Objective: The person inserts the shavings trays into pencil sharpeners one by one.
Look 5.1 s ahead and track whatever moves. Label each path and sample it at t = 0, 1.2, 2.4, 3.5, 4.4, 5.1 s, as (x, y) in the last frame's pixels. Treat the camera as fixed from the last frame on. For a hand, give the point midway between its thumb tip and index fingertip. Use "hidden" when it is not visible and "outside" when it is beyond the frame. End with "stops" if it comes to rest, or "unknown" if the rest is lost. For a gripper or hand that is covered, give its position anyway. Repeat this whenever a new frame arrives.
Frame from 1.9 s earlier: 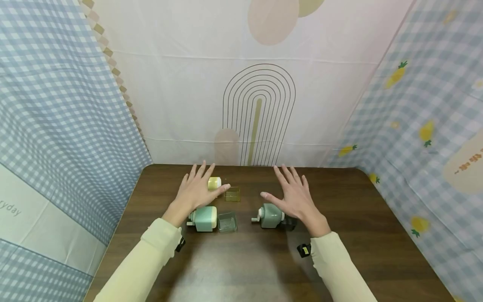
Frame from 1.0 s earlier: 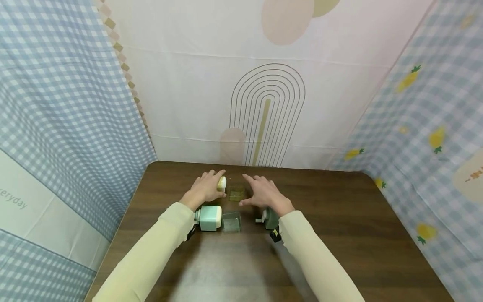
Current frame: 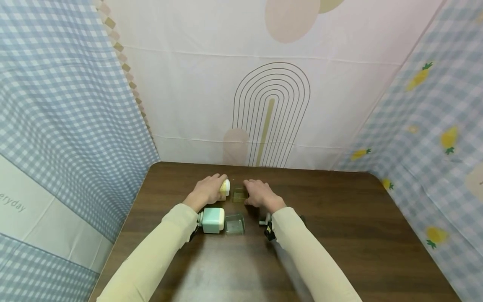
right hand: (245, 193) (240, 195) (237, 196) (233, 191) (232, 194) (231, 195)

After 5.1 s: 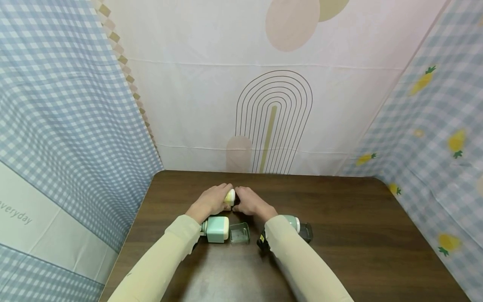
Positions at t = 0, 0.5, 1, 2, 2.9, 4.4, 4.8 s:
left hand: (234, 199) (233, 199) (232, 198) (235, 193) (236, 217) (229, 229) (229, 229)
right hand: (235, 202) (233, 202) (231, 199) (235, 198) (243, 221) (239, 230) (237, 230)

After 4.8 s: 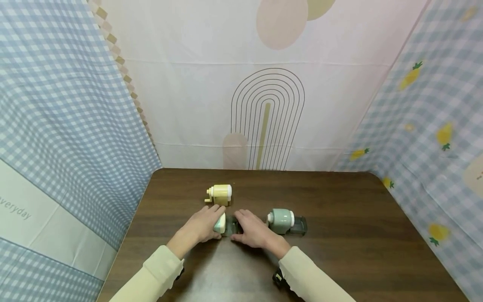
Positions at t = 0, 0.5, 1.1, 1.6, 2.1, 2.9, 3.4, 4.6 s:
left hand: (225, 224) (225, 224) (225, 224) (225, 225) (224, 225) (223, 224) (224, 224) (238, 200)
right hand: (233, 225) (235, 225) (229, 225) (227, 225) (225, 225) (222, 224) (223, 224) (254, 210)

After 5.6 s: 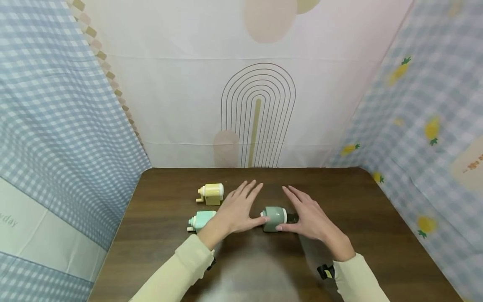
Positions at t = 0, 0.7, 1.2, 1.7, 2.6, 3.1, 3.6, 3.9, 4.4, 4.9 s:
left hand: (267, 199) (288, 215) (280, 220) stops
right hand: (281, 206) (295, 217) (296, 220) (292, 222) (286, 221) (285, 222) (283, 222) stops

